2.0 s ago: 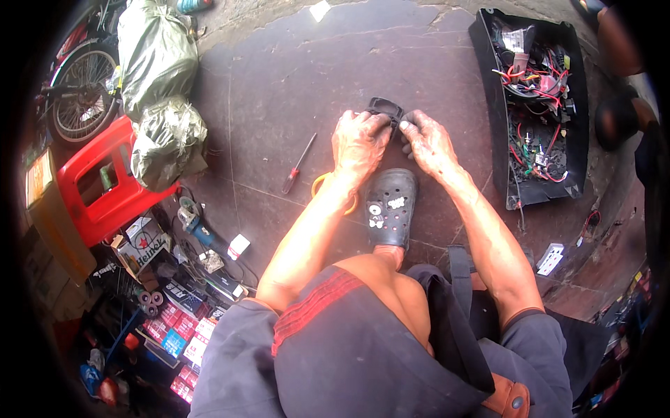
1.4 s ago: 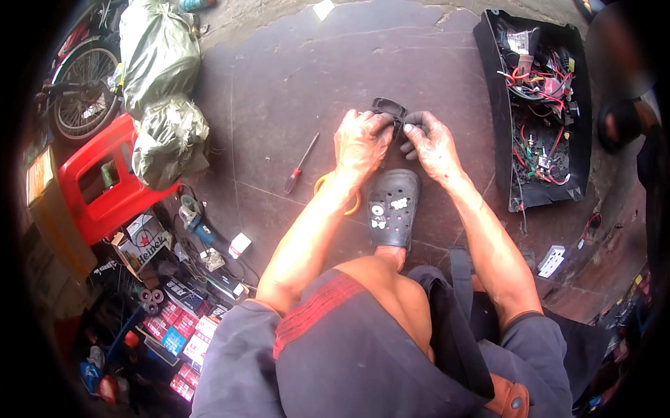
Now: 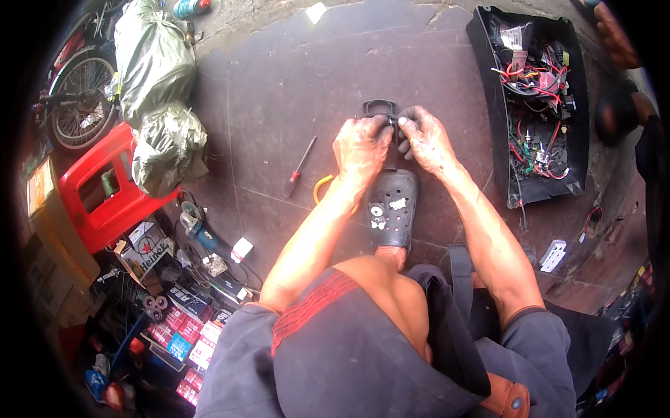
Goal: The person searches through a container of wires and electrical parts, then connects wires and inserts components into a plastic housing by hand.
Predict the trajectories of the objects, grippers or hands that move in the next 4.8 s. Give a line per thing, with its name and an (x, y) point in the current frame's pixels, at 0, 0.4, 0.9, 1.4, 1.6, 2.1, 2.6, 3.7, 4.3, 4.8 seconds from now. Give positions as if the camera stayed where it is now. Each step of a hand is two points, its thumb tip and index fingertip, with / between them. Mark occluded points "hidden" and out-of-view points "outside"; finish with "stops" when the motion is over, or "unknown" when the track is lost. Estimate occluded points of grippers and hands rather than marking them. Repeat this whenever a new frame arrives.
black plastic housing with wires: (383, 120) (382, 120) (382, 119) (376, 109) (373, 120) (402, 114) stops
left hand: (390, 130)/(385, 121) (387, 127)/(385, 120) (386, 127)/(383, 120) (384, 127)/(383, 120) (387, 139)/(377, 122) (379, 141)/(375, 121) (383, 140)/(383, 132) (383, 127)/(382, 132) (382, 134)/(386, 147) (382, 132)/(385, 149)
right hand: (403, 120)/(401, 123) (402, 114)/(407, 117) (403, 116)/(406, 119) (399, 122)/(398, 102) (396, 117)/(390, 102) (395, 155)/(394, 139) (402, 145)/(402, 134) stops

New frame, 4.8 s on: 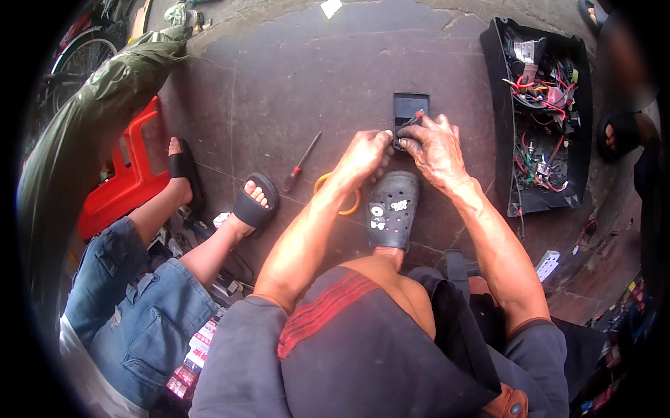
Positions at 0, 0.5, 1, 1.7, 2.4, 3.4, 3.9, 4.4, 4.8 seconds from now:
black plastic housing with wires: (410, 116) (411, 117) (418, 116) (418, 123) (403, 124) (393, 131) (397, 135) stops
left hand: (388, 132)/(388, 150) (390, 138)/(388, 146) (398, 138)/(398, 139) (396, 143)/(398, 153) (387, 148)/(389, 149) (385, 161)/(380, 156) (387, 169)/(383, 159) (387, 167)/(384, 160) (387, 162)/(382, 158)
right hand: (406, 142)/(405, 134) (407, 143)/(408, 135) (412, 145)/(413, 135) (420, 157)/(417, 151) (403, 155)/(402, 146) (394, 165)/(394, 153) (402, 167)/(401, 160) stops

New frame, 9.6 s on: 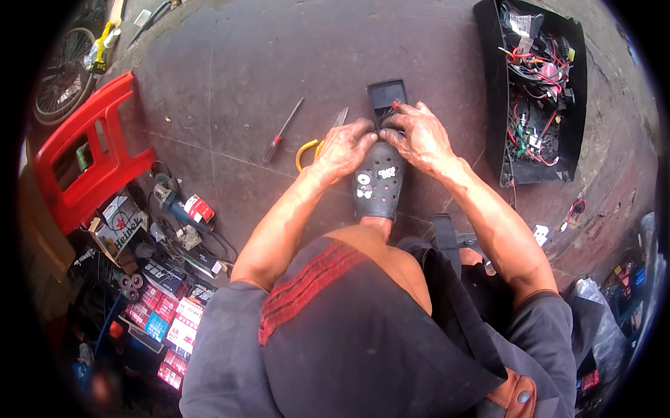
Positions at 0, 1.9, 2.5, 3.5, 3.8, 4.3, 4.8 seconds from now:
right hand: (387, 134)/(389, 124) (390, 134)/(387, 127) (401, 138)/(394, 125) (400, 129)/(394, 119) (393, 132)/(390, 122) stops

